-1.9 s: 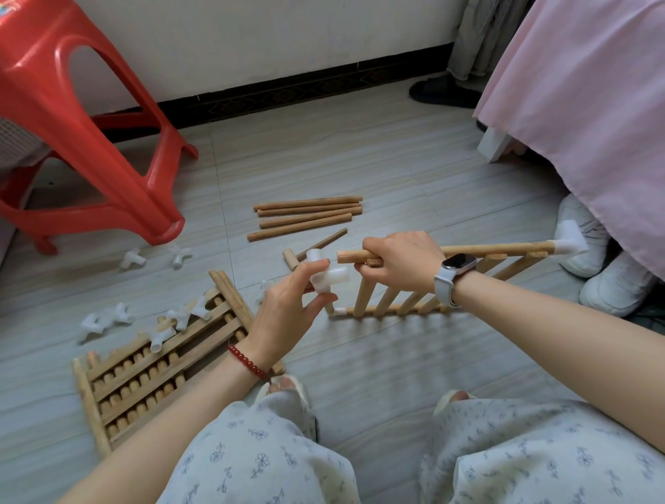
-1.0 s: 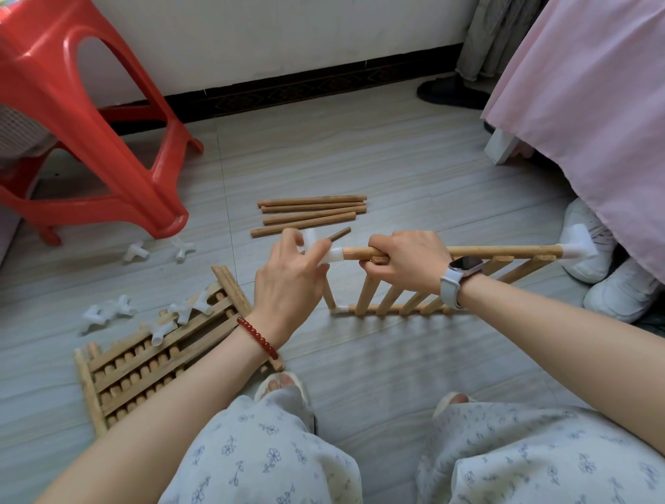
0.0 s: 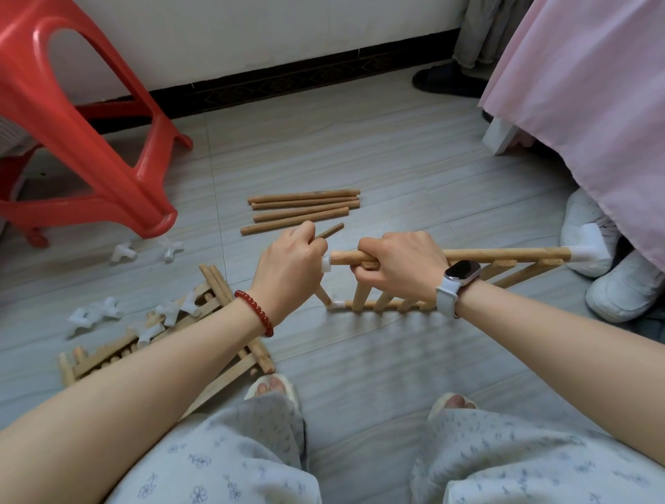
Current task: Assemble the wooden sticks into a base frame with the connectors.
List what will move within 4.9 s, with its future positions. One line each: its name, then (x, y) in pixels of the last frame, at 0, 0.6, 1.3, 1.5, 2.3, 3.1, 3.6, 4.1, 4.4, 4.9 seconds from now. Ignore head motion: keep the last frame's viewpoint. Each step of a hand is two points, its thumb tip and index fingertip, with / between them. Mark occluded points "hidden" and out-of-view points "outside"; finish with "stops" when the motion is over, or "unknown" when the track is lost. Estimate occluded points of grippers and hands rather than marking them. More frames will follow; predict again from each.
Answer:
slatted wooden panel: (439, 281) (442, 279) (450, 270) (436, 258) (327, 268) (346, 281) (346, 275) (354, 269) (359, 268) (494, 242)
white plastic connector: (322, 262) (329, 262) (338, 250) (332, 229) (447, 216) (469, 256) (462, 258) (469, 221) (470, 229) (407, 183)
white plastic connector: (589, 246) (595, 245) (597, 232) (586, 207) (180, 227) (224, 238) (231, 229) (234, 209) (236, 212) outside
left hand: (309, 258)/(308, 263) (314, 262)/(315, 262) (325, 237)/(326, 242) (338, 236)/(340, 196) (424, 228)/(408, 220) (430, 239)/(401, 258) (423, 238)/(396, 255) (435, 216)/(407, 220) (480, 244)/(498, 211) (427, 189)/(402, 180)
right hand: (354, 256)/(371, 261) (362, 258)/(378, 261) (367, 248)/(383, 250) (368, 230)/(382, 237) (485, 177)/(447, 188) (470, 206)/(475, 217) (468, 193)/(467, 217) (471, 242)/(453, 227) (448, 257)/(442, 259) (436, 193)/(433, 193)

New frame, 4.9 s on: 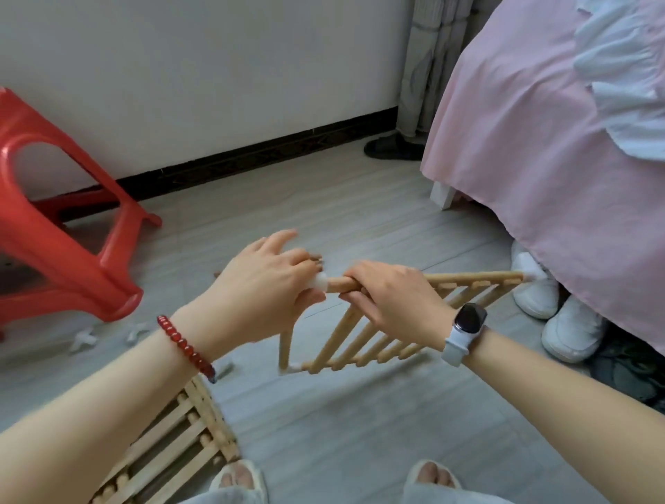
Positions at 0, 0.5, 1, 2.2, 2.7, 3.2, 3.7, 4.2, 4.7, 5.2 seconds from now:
slatted wooden panel: (400, 327) (374, 371) (378, 370) (380, 372) (391, 369) (386, 367) (367, 349) (365, 343) (360, 325) (351, 353)
white plastic connector: (317, 281) hidden hidden (285, 364) (282, 363) (279, 362) (275, 342) (286, 342) (291, 371) (288, 431)
white plastic connector: (529, 270) (498, 310) (500, 309) (507, 319) (507, 318) (508, 305) (497, 304) (482, 289) (480, 330) (435, 417)
left hand: (330, 288)/(317, 274) (283, 351)/(272, 358) (280, 368)/(270, 379) (261, 328)/(263, 345) (266, 334)/(265, 347) (290, 319)/(289, 339) (267, 309)/(267, 317) (274, 313)/(277, 318) (294, 337)/(285, 348) (282, 413)/(284, 398)
right hand: (341, 288)/(346, 283) (290, 361)/(301, 347) (291, 360)/(299, 344) (303, 372)/(314, 366) (295, 373)/(301, 359) (332, 361)/(338, 340) (308, 341)/(340, 337) (307, 339)/(336, 332) (338, 377)/(331, 367) (328, 416)/(318, 415)

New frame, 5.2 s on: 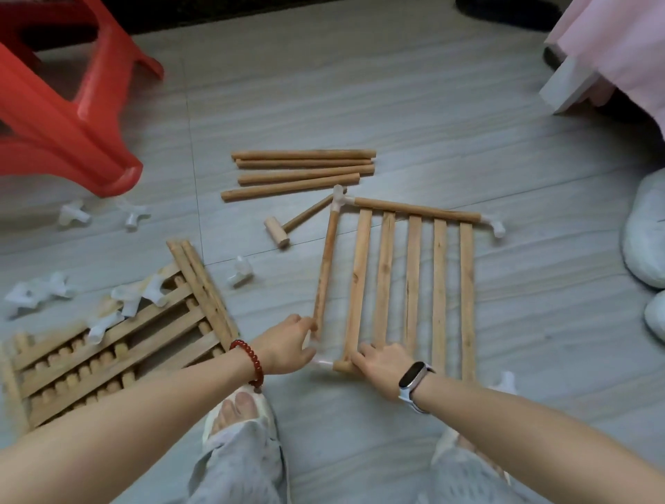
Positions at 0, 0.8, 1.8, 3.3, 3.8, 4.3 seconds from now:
slatted wooden panel: (410, 291) (398, 287) (391, 281) (409, 296) (449, 262) (473, 290)
white plastic connector: (315, 355) (309, 365) (309, 365) hidden (429, 352) (537, 392)
white plastic connector: (505, 386) (485, 369) hidden (533, 393) outside hidden
round wooden stick: (291, 187) (291, 187) (311, 204) (551, 298) (647, 185) (639, 211)
left hand: (315, 343)/(317, 323) (281, 302)/(279, 294) (270, 225)/(269, 224) (477, 206)/(484, 199) (483, 100)/(510, 63) (399, 189)/(411, 150)
right hand: (368, 354)/(353, 348) (362, 337)/(353, 332) (356, 270)/(363, 253) (534, 245)/(523, 250) (625, 131)/(603, 114) (533, 171)/(507, 140)

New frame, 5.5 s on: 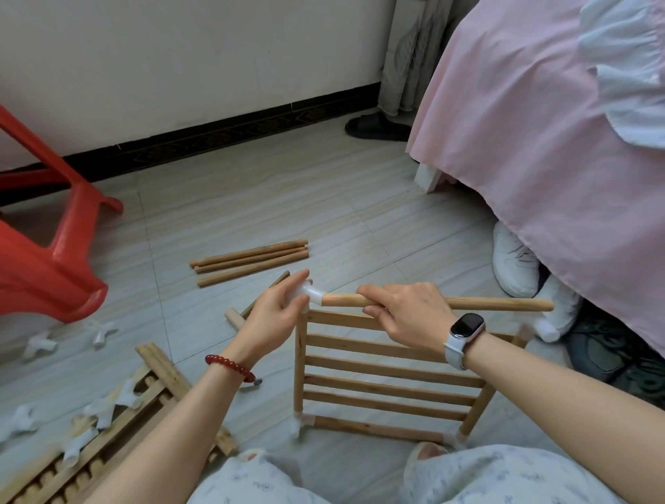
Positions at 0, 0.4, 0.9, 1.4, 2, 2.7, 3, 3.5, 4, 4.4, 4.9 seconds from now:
slatted wooden panel: (390, 369) (391, 372) (394, 365) (370, 340) (369, 342) (387, 315) (364, 340) (367, 314) (375, 334) (368, 355) (349, 377)
white plastic connector: (456, 441) (467, 435) (473, 393) (465, 374) (456, 352) (472, 362) (475, 365) (460, 364) (468, 405) (463, 431) (446, 453)
white plastic connector: (532, 329) (506, 293) (476, 255) (482, 241) (443, 225) (481, 243) (434, 226) (453, 241) (486, 280) (493, 325) (493, 362)
round wooden stick: (436, 302) (452, 319) (444, 303) (445, 303) (408, 291) (392, 300) (367, 278) (372, 264) (387, 273) (377, 308) (364, 343)
left hand: (304, 293)/(306, 267) (299, 297)/(304, 278) (312, 306)/(314, 285) (304, 247)/(317, 275) (310, 281)/(311, 307) (394, 296)/(384, 293) (370, 277)/(363, 282) (371, 259)/(367, 258) (415, 279)/(408, 264) (440, 319)/(431, 307) (426, 360)/(422, 348)
right hand: (361, 299)/(350, 283) (353, 304)/(357, 297) (346, 304)/(350, 300) (346, 308)/(357, 298) (400, 285)/(401, 284) (493, 253)/(479, 230) (469, 238)/(466, 206) (451, 238)/(436, 229) (488, 289)/(465, 266) (489, 351)/(469, 312) (489, 379)/(472, 365)

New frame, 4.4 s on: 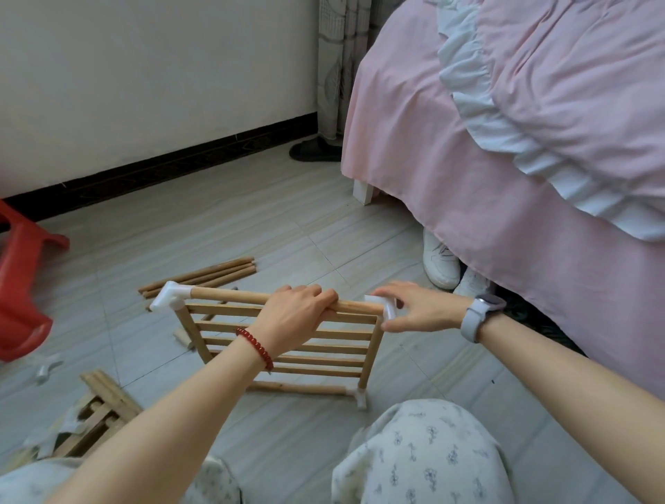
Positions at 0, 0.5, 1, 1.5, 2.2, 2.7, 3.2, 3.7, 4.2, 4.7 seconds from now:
slatted wooden panel: (286, 344) (266, 366) (267, 354) (271, 364) (258, 369) (253, 371) (253, 376) (269, 372) (263, 375) (314, 311)
white plastic connector: (359, 394) (344, 413) (338, 410) (348, 410) (341, 394) (335, 384) (341, 389) (349, 413) (349, 416) (417, 319)
white plastic connector: (383, 304) (378, 332) (375, 327) (390, 309) (364, 301) (362, 295) (363, 312) (355, 294) (360, 300) (339, 213)
round wooden stick: (286, 300) (276, 331) (277, 316) (270, 315) (252, 323) (245, 322) (247, 332) (247, 311) (249, 312) (281, 301)
left hand: (337, 304)/(335, 295) (328, 339)/(327, 331) (313, 311)/(323, 317) (340, 318)/(314, 315) (326, 304)/(304, 310) (330, 309)/(306, 301) (361, 315)/(352, 290) (350, 283)/(342, 293) (355, 315)/(372, 282) (329, 215)/(345, 192)
right hand: (377, 325)/(368, 296) (375, 347)/(363, 337) (382, 319)/(374, 327) (392, 314)/(399, 320) (361, 312)/(357, 302) (377, 287)/(357, 281) (364, 277)/(341, 289) (362, 290)/(343, 307) (366, 295)/(347, 303) (344, 232)/(339, 225)

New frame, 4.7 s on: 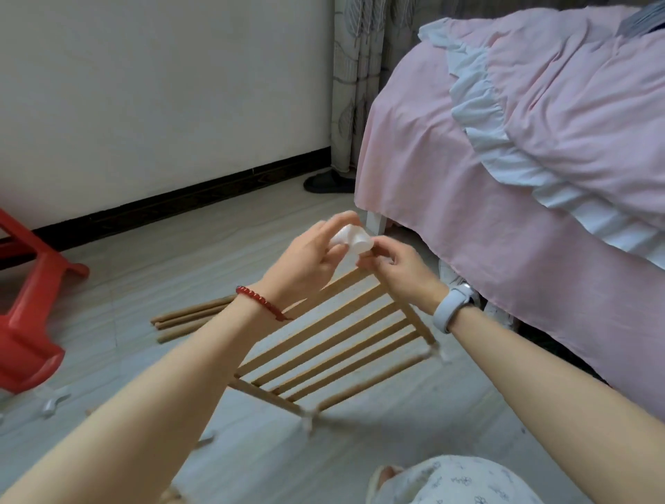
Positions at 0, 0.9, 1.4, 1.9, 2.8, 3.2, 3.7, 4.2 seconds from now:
slatted wooden panel: (327, 341) (343, 350) (359, 353) (362, 351) (363, 352) (368, 356) (370, 358) (374, 357)
white plastic connector: (437, 351) (262, 434) (280, 429) (286, 424) (288, 426) (293, 426) (294, 425) (299, 425)
white plastic connector: (353, 239) (253, 344) (277, 341) (276, 343) (269, 346) (279, 341) stops
round wooden stick: (293, 330) (353, 310) (366, 310) (366, 311) (369, 313) (374, 315) stops
left hand: (343, 241)/(358, 218) (231, 325)/(247, 351) (249, 321)/(265, 343) (254, 318)/(263, 339) (259, 327)/(257, 350) (254, 330)/(264, 341) (269, 329)/(276, 359) (258, 331)/(271, 348)
right hand: (358, 258)/(352, 251) (273, 334)/(267, 330) (291, 335)/(290, 330) (293, 335)/(290, 333) (293, 337)/(292, 333) (296, 336)/(294, 333) stops

